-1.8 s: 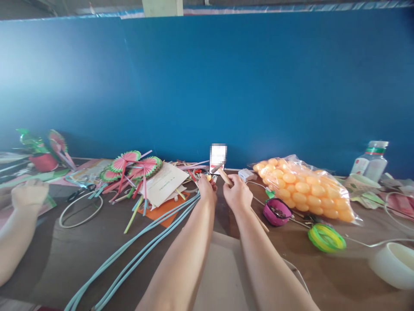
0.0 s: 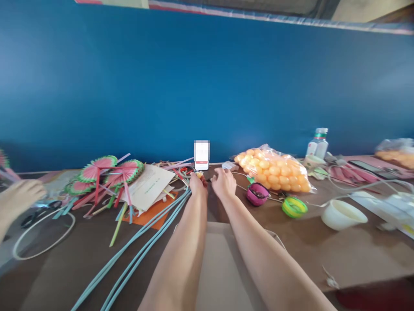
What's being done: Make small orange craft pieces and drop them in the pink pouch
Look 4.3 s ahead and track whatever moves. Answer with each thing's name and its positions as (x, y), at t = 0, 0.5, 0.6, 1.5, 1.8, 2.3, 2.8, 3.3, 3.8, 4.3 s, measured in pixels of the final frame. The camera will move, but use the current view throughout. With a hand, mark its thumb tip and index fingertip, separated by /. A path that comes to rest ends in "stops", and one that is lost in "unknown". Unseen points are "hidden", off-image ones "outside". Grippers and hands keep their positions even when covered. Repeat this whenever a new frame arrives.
wooden-handled hammer: (212, 181) (230, 199) (230, 199) (230, 199) (230, 199) (230, 199) (230, 199) hidden hidden hidden
small orange ball: (199, 175) (200, 175) (200, 174) (202, 174) (202, 174) (203, 175) (202, 174) (203, 174) (205, 174) (207, 174)
right hand: (216, 176)/(215, 171) (254, 180)/(253, 182) (263, 187)/(260, 188) (262, 195)/(258, 196) (263, 196)/(257, 197) (255, 182)/(254, 180) (210, 169)/(210, 164) (213, 170)/(213, 169) stops

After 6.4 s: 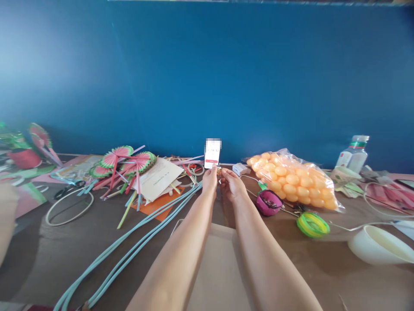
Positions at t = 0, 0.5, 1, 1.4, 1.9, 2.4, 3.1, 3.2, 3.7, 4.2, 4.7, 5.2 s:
wooden-handled hammer: (226, 189) (226, 189) (226, 189) (226, 189) (226, 189) (226, 189) (226, 189) (226, 189) (224, 185) (226, 169) (223, 171) (229, 169)
small orange ball: (219, 172) (219, 171) (220, 171) (220, 172) (220, 171) (219, 170) (217, 170) (211, 171) (209, 172) (205, 172) stops
left hand: (216, 161)/(219, 170) (217, 161)/(219, 169) (218, 161)/(219, 169) (218, 161)/(219, 169) (219, 163)/(220, 172) (216, 162)/(219, 171) (215, 162)/(216, 168) (208, 163)/(211, 169) (203, 165)/(207, 169) (200, 167)/(202, 168) stops
right hand: (221, 169)/(223, 169) (220, 169)/(223, 170) (220, 169)/(223, 170) (220, 169)/(224, 171) (220, 170)/(224, 172) (218, 170)/(223, 173) (226, 169)/(224, 171) (231, 172)/(231, 172) (226, 192)/(228, 190) (229, 179)/(229, 172) (227, 180)/(227, 173) (230, 179)/(229, 171)

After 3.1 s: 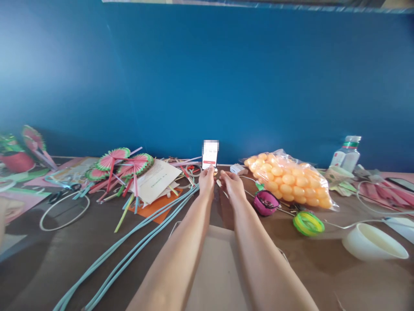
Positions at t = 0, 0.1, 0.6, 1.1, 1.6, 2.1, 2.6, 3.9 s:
wooden-handled hammer: (222, 187) (222, 187) (221, 186) (222, 170) (219, 172) (227, 172) (226, 172) (220, 176)
small orange ball: (215, 171) (209, 172) (207, 173) (203, 173) (203, 173) (203, 171) (202, 171) hidden
left hand: (212, 163)/(214, 169) (206, 165)/(209, 170) (201, 166)/(204, 170) (198, 168)/(200, 170) stops
right hand: (223, 170)/(222, 172) (228, 173)/(229, 173) (223, 193)/(226, 191) (226, 180)/(226, 173) (224, 181)/(224, 174) (227, 180)/(227, 172) (224, 180)/(223, 174) (223, 182)/(222, 176)

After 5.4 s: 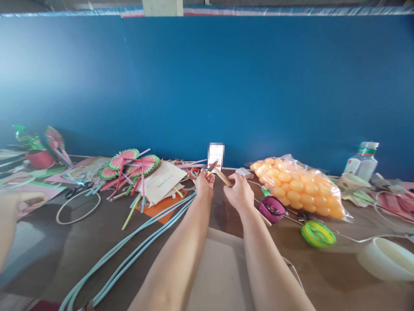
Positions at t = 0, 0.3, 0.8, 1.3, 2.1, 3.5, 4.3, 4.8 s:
wooden-handled hammer: (225, 180) (225, 179) (224, 180) (224, 179) (226, 188) (239, 209) stops
right hand: (228, 186)/(228, 181) (228, 186)/(228, 180) (228, 187)/(227, 181) (228, 187)/(227, 181) (229, 195)/(229, 193) unknown

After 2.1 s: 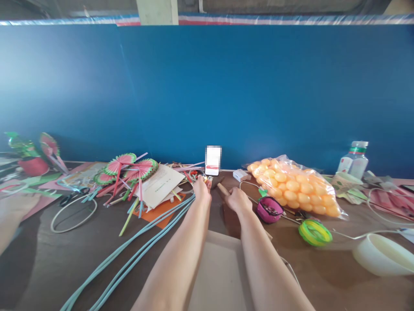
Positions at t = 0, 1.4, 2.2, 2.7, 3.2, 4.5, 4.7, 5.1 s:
wooden-handled hammer: (224, 190) (238, 211) stops

